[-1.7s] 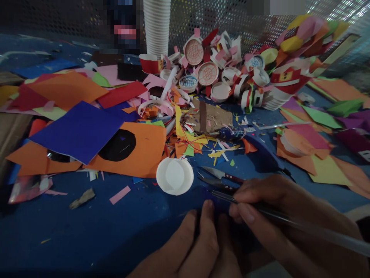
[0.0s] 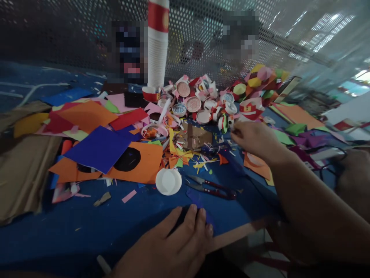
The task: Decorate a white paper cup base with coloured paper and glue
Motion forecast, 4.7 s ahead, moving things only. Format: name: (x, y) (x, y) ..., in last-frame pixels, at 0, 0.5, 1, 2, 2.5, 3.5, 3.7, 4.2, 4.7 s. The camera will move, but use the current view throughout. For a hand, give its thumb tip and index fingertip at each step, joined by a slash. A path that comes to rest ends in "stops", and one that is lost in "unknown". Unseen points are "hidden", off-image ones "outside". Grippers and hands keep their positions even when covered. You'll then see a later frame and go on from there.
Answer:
clear pen: (232, 156) (224, 136) (228, 138) stops
thread snips: (212, 187) (212, 187) hidden hidden (214, 187) (227, 202) (220, 201) (216, 208) (216, 210)
small blue paper cutout: (199, 202) (198, 203) (196, 206) (194, 195) (193, 188) (183, 185) (183, 188) (192, 192) (193, 195)
left hand: (200, 253)/(211, 230) (200, 257)/(212, 231) (201, 265)/(209, 234) (197, 236)/(211, 224) (191, 210)/(208, 202) (187, 201)/(197, 171) (187, 204)/(199, 173) (189, 215)/(207, 184) (191, 219)/(209, 188)
right hand: (233, 132)/(234, 137) (227, 141)/(226, 140) (195, 196)/(186, 190) (208, 190)/(209, 189) (216, 187)/(217, 184) (224, 199)/(227, 205) (220, 199)/(220, 203) (213, 211)/(204, 208) (212, 214)/(205, 210)

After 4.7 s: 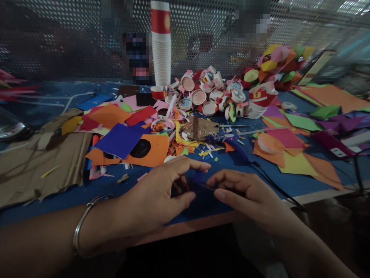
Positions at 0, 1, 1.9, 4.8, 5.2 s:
thread snips: (219, 191) (233, 184) (231, 180) (233, 182) (227, 177)
small black paper piece: hidden hidden hidden (139, 149) (148, 151)
orange paper sheet with round hole: (150, 150) (150, 150) (150, 151) (156, 135) (157, 135)
left hand: (192, 195)/(209, 169) (195, 193)/(213, 169) (143, 162)/(146, 147) (149, 153)/(144, 150) (142, 154)/(139, 152)
right hand: (211, 190)/(207, 190) (226, 186)/(225, 178) (224, 182)/(226, 171) (226, 182)/(228, 171) (222, 178)/(224, 167)

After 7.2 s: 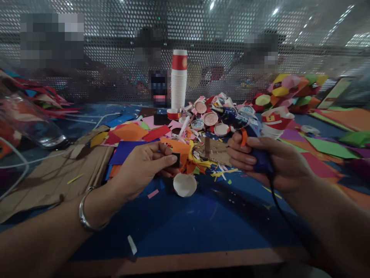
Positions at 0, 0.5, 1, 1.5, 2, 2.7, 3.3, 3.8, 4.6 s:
small black paper piece: (175, 160) (177, 153) (180, 159) (180, 161) (181, 161) (180, 160) (179, 158) (185, 164) (185, 164)
blue hot glue gun: (246, 133) (236, 149) (232, 155) (229, 160) (229, 160) (228, 160) (242, 146) (239, 155) (238, 154)
left hand: (180, 158)/(170, 156) (179, 155)/(174, 152) (182, 162)/(180, 154) (183, 164)/(180, 156) (183, 164)/(180, 154) (182, 163)/(181, 155) (180, 160)/(177, 152) (185, 168)/(181, 156) (186, 168)/(183, 155)
right hand: (242, 142)/(246, 151) (224, 162)/(243, 176) unknown

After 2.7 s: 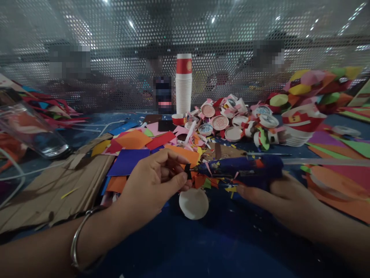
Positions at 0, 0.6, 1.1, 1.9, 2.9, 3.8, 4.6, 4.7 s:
small black paper piece: (187, 171) (186, 169) (193, 177) (193, 176) (195, 177) (197, 182) (196, 180) (194, 178)
blue hot glue gun: (247, 170) (266, 152) (262, 164) stops
left hand: (190, 174)/(188, 164) (188, 171)/(183, 160) (194, 181)/(189, 166) (195, 181)/(191, 165) (196, 180)/(194, 167) (200, 190)/(201, 174) (199, 186)/(200, 171) (198, 184)/(199, 169)
right hand: (236, 184)/(247, 206) (248, 162)/(277, 183) (261, 172)/(275, 176) (222, 220)/(216, 202) (248, 213)/(231, 199) (247, 222)/(232, 212) (237, 224)/(226, 216) (234, 227)/(225, 221)

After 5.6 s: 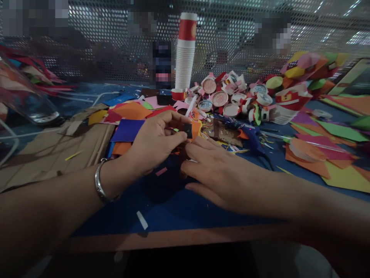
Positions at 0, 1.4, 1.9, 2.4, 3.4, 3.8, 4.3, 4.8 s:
small blue paper cutout: hidden (198, 141) (199, 141) (199, 143) (199, 135) (204, 139) (202, 151) (187, 127)
small black paper piece: (188, 130) (192, 140) hidden hidden (196, 134) (200, 142) (199, 158) (190, 138)
left hand: (191, 138)/(192, 124) (195, 144)/(199, 130) (200, 142)/(199, 132) (200, 142)/(197, 133) (196, 137)/(196, 132) (190, 141)/(204, 135) (204, 153)/(203, 142) (192, 136)/(187, 131)
right hand: (187, 183)/(186, 179) (210, 143)/(209, 142) (208, 142)/(207, 141) (208, 142)/(207, 141) (203, 132)/(207, 138) (209, 136)/(211, 134) (204, 145)/(205, 142) (226, 134)/(229, 137)

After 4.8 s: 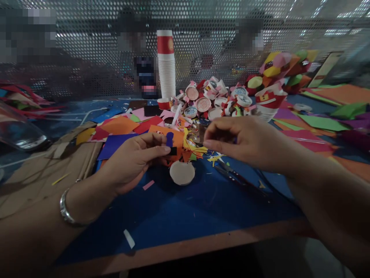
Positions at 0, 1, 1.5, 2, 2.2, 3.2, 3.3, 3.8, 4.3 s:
blue hot glue gun: hidden (245, 133) (269, 124) (252, 124) (245, 135) (234, 151) (235, 151) (234, 152) (237, 137)
left hand: (174, 149)/(169, 145) (169, 143)/(164, 143) (171, 145)/(167, 144) (173, 148)/(167, 147) (173, 146)/(167, 146) (176, 149)/(170, 149) (176, 149)/(170, 149) (177, 148)/(170, 149) (174, 147)/(167, 146)
right hand: (205, 144)/(209, 146) (246, 141)/(250, 134) (275, 134)/(275, 142) (235, 146)/(251, 160) (226, 158)/(244, 168) (224, 166)/(239, 180) (224, 165)/(236, 179) (225, 164)/(239, 178) (224, 149)/(247, 165)

